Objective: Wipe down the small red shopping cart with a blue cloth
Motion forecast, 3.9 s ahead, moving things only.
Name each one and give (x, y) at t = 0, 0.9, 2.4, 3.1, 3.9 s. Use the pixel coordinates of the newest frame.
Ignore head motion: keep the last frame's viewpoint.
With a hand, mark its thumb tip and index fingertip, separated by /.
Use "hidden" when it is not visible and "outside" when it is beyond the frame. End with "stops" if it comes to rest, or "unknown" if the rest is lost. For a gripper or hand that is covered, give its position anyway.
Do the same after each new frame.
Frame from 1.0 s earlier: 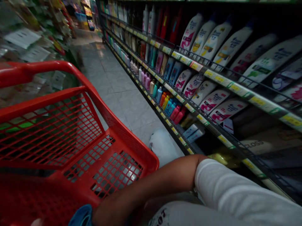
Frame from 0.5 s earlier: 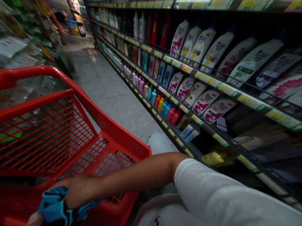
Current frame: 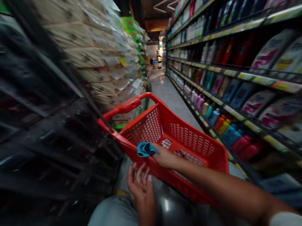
small red shopping cart: (168, 143) (173, 146) (151, 169) (151, 169) (156, 169)
blue cloth: (147, 149) (167, 162) (198, 174) outside (197, 164)
left hand: (146, 173)/(129, 166) (112, 148)/(113, 150) outside outside/(171, 198) (176, 199)/(172, 182)
right hand: (154, 157)/(145, 154) (157, 164)/(151, 164) (194, 174)/(187, 165) outside (192, 166)/(194, 156)

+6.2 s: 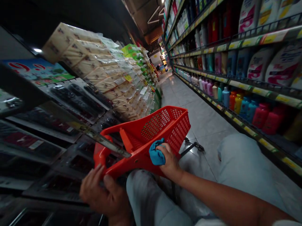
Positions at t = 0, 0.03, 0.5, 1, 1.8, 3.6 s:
small red shopping cart: (149, 136) (149, 136) (150, 135) (149, 130) (147, 128) (157, 132)
blue cloth: (157, 153) (157, 154) (157, 158) (156, 147) (155, 126) (161, 118)

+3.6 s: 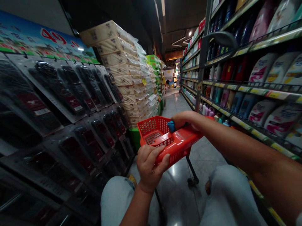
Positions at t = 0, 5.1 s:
blue cloth: (171, 126) (169, 146)
left hand: (165, 153)/(164, 148) (168, 149)/(168, 142)
right hand: (176, 131)/(174, 130) (173, 145)/(180, 139)

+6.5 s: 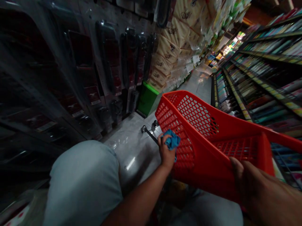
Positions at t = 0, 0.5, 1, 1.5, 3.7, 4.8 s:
small red shopping cart: hidden (226, 142) (223, 139) (212, 140) (214, 140) (217, 140)
blue cloth: (172, 141) (200, 151) (175, 127) (131, 110) (143, 132) (164, 162)
left hand: (173, 145)/(173, 139) (198, 155)/(204, 150) (171, 130)/(175, 124) (133, 106)/(132, 103) (146, 123)/(144, 122) (170, 159)/(166, 154)

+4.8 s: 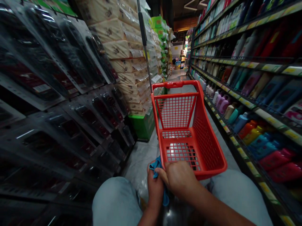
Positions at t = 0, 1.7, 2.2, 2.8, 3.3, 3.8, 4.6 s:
small red shopping cart: (184, 132) hidden hidden (179, 134) (177, 131) (178, 130) (175, 135)
blue cloth: (158, 173) (154, 150) (151, 145) (157, 148) (159, 157) (185, 185) (184, 179)
left hand: (161, 167)/(159, 165) (153, 144)/(152, 139) (151, 138)/(149, 137) (158, 146)/(159, 143) (162, 164)/(168, 158) (180, 183)/(190, 180) (188, 183)/(194, 181)

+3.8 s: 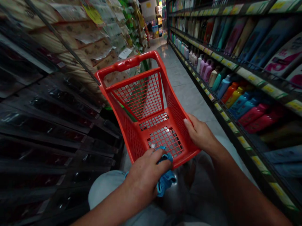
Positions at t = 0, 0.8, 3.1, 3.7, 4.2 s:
small red shopping cart: (151, 116) (147, 124) (135, 140) (111, 156) (111, 156)
blue cloth: (164, 173) (170, 159) (163, 160) (138, 170) (139, 166)
left hand: (159, 173)/(169, 166) (174, 161)/(180, 158) (166, 151)/(163, 148) (134, 169)/(136, 147) (141, 172)/(136, 153)
right hand: (185, 120)/(180, 114) (182, 127)/(176, 120) (176, 137)/(170, 128) (131, 182)/(139, 133) (132, 159)/(130, 154)

